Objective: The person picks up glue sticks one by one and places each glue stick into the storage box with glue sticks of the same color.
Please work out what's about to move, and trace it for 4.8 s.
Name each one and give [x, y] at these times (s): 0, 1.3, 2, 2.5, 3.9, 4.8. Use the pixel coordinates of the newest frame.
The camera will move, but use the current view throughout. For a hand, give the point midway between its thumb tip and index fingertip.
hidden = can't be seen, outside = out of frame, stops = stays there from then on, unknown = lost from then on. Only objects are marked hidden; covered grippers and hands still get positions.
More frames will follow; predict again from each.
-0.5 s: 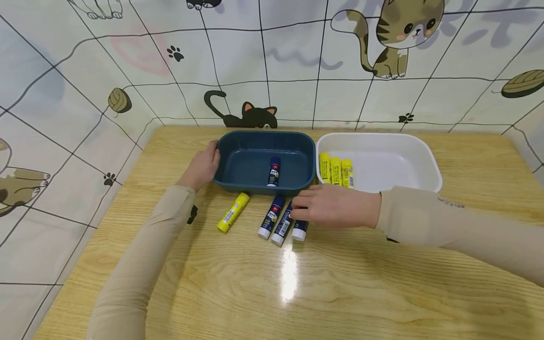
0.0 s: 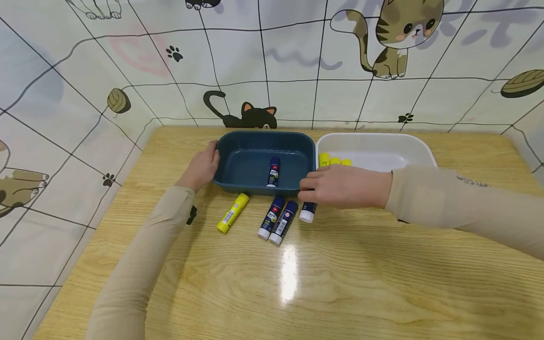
dark blue glue stick: [309, 210] [296, 162] [287, 175] [284, 180] [300, 172] [300, 172]
right hand: [315, 200] [300, 159] [287, 173] [283, 177] [286, 176] [291, 182]

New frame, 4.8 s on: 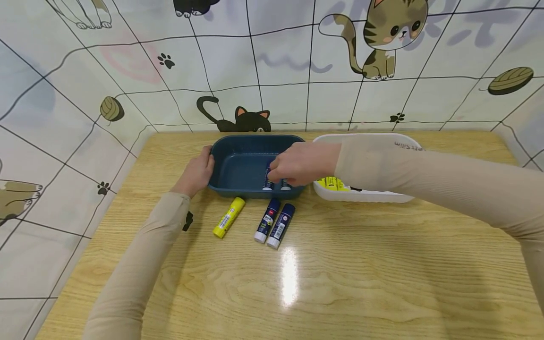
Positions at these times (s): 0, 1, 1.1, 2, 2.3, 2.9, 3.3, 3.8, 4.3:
dark blue glue stick: [281, 226] [281, 226] [281, 226] [278, 235] [279, 237] [280, 235] [280, 227] [273, 215] [276, 187]
right hand: [285, 184] [279, 216] [280, 218] [282, 231] [283, 232] [283, 229] [286, 222] [282, 206] [283, 177]

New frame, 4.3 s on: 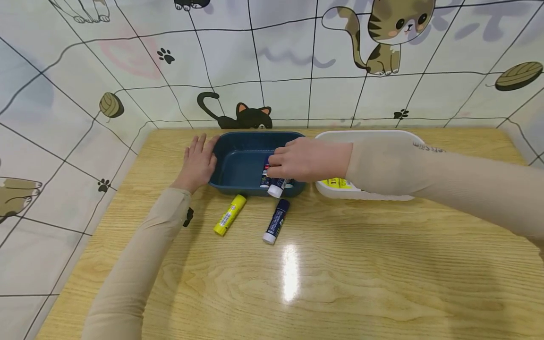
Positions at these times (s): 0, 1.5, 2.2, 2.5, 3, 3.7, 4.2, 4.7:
dark blue glue stick: [278, 185] [276, 177] [281, 178] [282, 172] stops
right hand: [285, 175] [279, 171] [280, 171] [277, 167] [267, 177] [270, 185] [283, 199] [283, 213]

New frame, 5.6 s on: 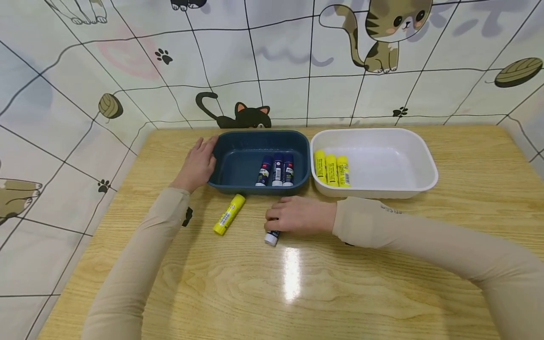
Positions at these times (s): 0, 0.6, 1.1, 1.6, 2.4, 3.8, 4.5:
dark blue glue stick: [273, 234] [271, 231] [271, 223] [267, 207] [260, 181] stops
right hand: [277, 230] [275, 225] [278, 216] [275, 201] [271, 174] [272, 175] [271, 178]

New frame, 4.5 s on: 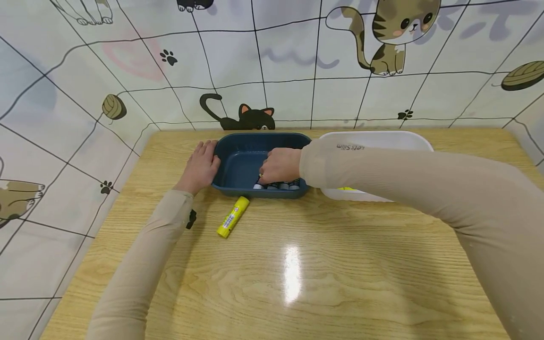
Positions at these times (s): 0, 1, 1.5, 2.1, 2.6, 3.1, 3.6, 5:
dark blue glue stick: [272, 185] [283, 176] stops
yellow glue stick: [233, 216] [233, 216] [233, 216] [233, 216] [233, 216] [233, 216] [233, 216] [228, 229]
right hand: [276, 181] [276, 160] [282, 152] [289, 161] [290, 182] [281, 198] [273, 210] [235, 224]

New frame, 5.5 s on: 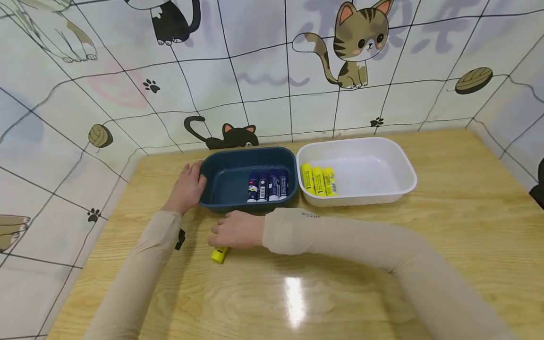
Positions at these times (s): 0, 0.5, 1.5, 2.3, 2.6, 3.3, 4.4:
yellow glue stick: [220, 251] [235, 264] [293, 230] [325, 192] [333, 178] [341, 185] hidden
right hand: [222, 244] [238, 253] [301, 222] [332, 181] [342, 167] [346, 181] unknown

